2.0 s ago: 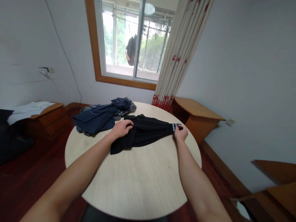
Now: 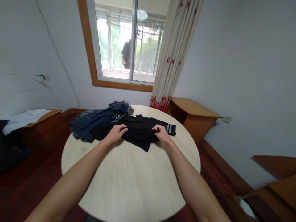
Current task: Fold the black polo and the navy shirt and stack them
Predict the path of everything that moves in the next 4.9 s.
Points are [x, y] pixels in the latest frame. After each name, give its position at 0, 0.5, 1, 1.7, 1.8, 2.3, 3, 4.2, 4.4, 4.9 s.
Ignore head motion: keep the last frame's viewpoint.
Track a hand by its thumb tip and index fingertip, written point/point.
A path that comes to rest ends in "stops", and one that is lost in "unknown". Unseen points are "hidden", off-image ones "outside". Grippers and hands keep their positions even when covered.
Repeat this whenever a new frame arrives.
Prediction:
black polo shirt: [138, 131] [138, 134] [138, 132] [141, 133] [145, 153] [144, 165] [142, 166] [152, 162] [150, 160] [147, 161]
left hand: [128, 128]/[127, 131] [124, 140]/[132, 136] [127, 134]/[130, 134] [107, 120]/[111, 126] [102, 116]/[109, 124] [132, 149]/[134, 144] [125, 140]/[126, 144] [133, 168]/[143, 147] [124, 188]/[143, 159] [113, 178]/[132, 149]
right hand: [153, 132]/[157, 131] [157, 138]/[148, 133] [150, 134]/[148, 134] unknown

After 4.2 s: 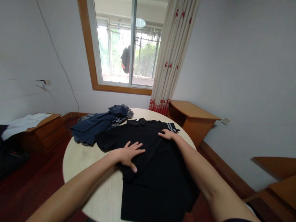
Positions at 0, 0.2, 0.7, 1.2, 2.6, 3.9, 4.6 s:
black polo shirt: [153, 165] [151, 163] [148, 164] [148, 163] [141, 170] stops
left hand: [134, 172]/[144, 150] [126, 192]/[144, 162] [114, 182]/[132, 152] [140, 143]/[138, 136] [129, 134]/[126, 130] [108, 126]/[105, 127] [129, 140]/[126, 134]
right hand: [158, 134]/[161, 131] [157, 129]/[159, 129] [166, 137]/[164, 136] [158, 133]/[160, 130] [156, 134]/[159, 130] [162, 132]/[164, 130] [156, 136]/[157, 132]

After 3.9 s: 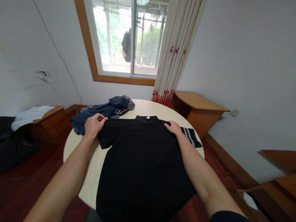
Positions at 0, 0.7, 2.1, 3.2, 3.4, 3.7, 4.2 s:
black polo shirt: [143, 162] [144, 161] [145, 162] [143, 160] [147, 156] [148, 147] [148, 135]
left hand: [107, 118]/[104, 119] [129, 132]/[127, 126] unknown
right hand: [165, 124]/[167, 122] [158, 128]/[159, 124] [176, 125]/[184, 125] [153, 127]/[157, 123] [156, 122]/[160, 119] unknown

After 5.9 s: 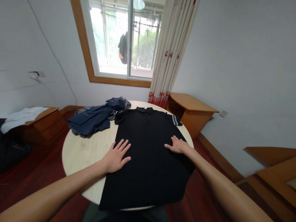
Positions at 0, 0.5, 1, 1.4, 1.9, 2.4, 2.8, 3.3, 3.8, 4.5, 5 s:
black polo shirt: [147, 150] [146, 147] [147, 146] [146, 145] [147, 147] [149, 145] [148, 142] [148, 143] [150, 143] [148, 143] [148, 147]
left hand: [131, 157]/[132, 145] [121, 117]/[115, 113] [119, 106]/[117, 108] [132, 115]/[131, 115] [132, 121]/[130, 118] [128, 113]/[128, 111] [131, 114]/[131, 112] [136, 116]/[135, 112] [132, 121]/[128, 117] [135, 120]/[133, 117] [140, 125]/[139, 121]
right hand: [164, 144]/[171, 138] [150, 126]/[152, 123] [152, 125]/[152, 124] [151, 126]/[151, 124] [154, 131]/[154, 128] [140, 124]/[139, 121] [139, 124]/[138, 121] [139, 124]/[138, 121] [139, 124]/[138, 121] [148, 117]/[147, 115] [176, 123]/[180, 122]

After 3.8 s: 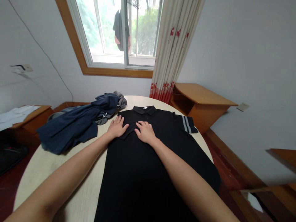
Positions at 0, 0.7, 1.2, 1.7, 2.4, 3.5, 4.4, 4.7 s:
black polo shirt: [150, 155] [148, 155] [148, 154] [149, 154] [149, 154] [147, 144] [146, 152] [146, 155]
left hand: [127, 124]/[123, 118] [130, 123]/[128, 118] [136, 131]/[135, 125] [136, 131]/[136, 125] [135, 129]/[135, 124] [136, 114]/[133, 109] [135, 134]/[134, 126] [124, 149]/[122, 137]
right hand: [135, 130]/[135, 124] [147, 119]/[146, 117] [184, 124]/[190, 123] [184, 118]/[187, 112] [163, 120]/[166, 116] unknown

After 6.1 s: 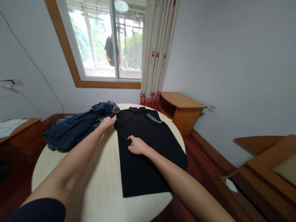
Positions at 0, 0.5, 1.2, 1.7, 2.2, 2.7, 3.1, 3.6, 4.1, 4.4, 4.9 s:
black polo shirt: [147, 147] [149, 148] [149, 147] [148, 146] [147, 149] [146, 152] [145, 153] [149, 150] [149, 147] stops
right hand: [128, 149]/[127, 139] [127, 152]/[127, 136] [134, 158]/[128, 158] [141, 154]/[139, 155] [138, 139]/[136, 138] [134, 140]/[135, 140] [131, 135]/[130, 131] [132, 134]/[131, 130] stops

